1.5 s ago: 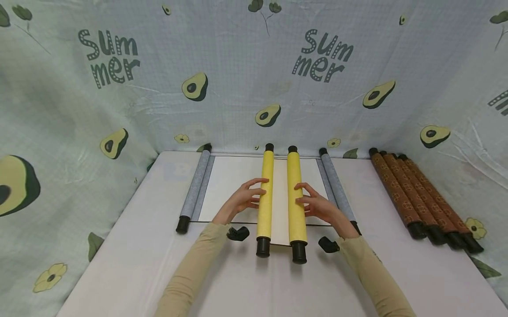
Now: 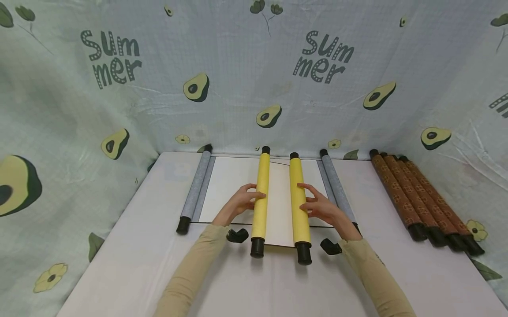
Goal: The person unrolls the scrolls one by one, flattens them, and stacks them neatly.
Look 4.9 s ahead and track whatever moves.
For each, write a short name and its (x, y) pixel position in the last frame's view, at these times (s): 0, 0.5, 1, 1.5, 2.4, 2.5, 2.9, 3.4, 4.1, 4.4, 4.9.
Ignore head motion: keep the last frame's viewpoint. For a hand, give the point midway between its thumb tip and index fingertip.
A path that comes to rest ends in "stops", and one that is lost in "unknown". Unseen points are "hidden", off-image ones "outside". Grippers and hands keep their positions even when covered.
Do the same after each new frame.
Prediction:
right hand: (295, 195) (294, 197) (297, 196) (295, 198) (298, 197) (298, 197) (301, 191) (300, 195) (306, 196) (308, 195) (311, 194)

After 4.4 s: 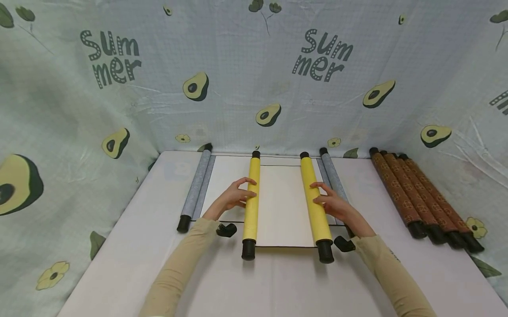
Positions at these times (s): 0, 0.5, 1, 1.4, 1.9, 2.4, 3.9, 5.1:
right hand: (308, 193) (310, 192) (307, 195) (309, 195) (311, 194) (312, 193) (313, 197) (320, 195)

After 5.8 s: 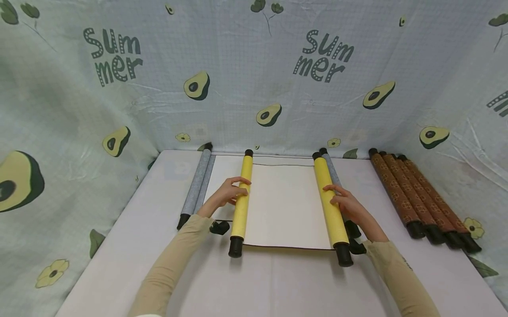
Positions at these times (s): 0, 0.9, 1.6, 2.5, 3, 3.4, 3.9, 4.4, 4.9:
left hand: (245, 188) (246, 189) (243, 189) (237, 190) (236, 192) (238, 192) (235, 189) stops

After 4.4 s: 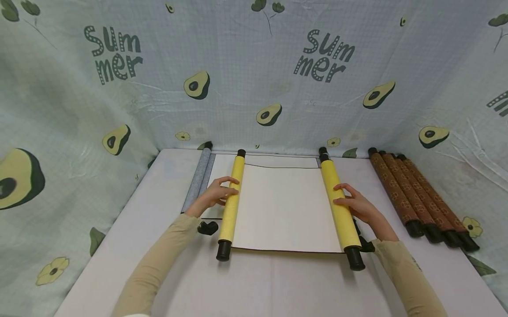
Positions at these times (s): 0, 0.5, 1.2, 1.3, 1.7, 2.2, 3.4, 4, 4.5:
right hand: (330, 194) (332, 195) (335, 199) (334, 198) (333, 197) (333, 198) (335, 198) (339, 197) (340, 199)

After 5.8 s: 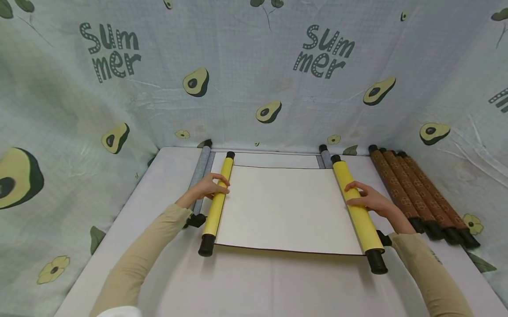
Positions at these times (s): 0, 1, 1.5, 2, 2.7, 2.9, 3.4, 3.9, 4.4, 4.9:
left hand: (226, 188) (222, 186) (221, 185) (220, 187) (215, 185) (214, 185) (213, 187) (209, 187) stops
right hand: (342, 197) (346, 194) (349, 195) (348, 197) (351, 195) (352, 196) (350, 200) (353, 198) stops

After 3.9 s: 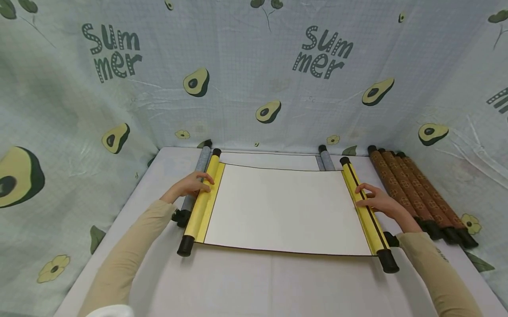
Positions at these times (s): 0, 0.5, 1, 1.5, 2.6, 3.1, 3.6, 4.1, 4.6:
left hand: (209, 187) (206, 187) (206, 185) (203, 177) (201, 182) (203, 183) (206, 187) (205, 207) (200, 239)
right hand: (352, 198) (354, 198) (354, 199) (357, 197) (356, 194) (357, 196) (356, 200) (358, 211) (366, 236)

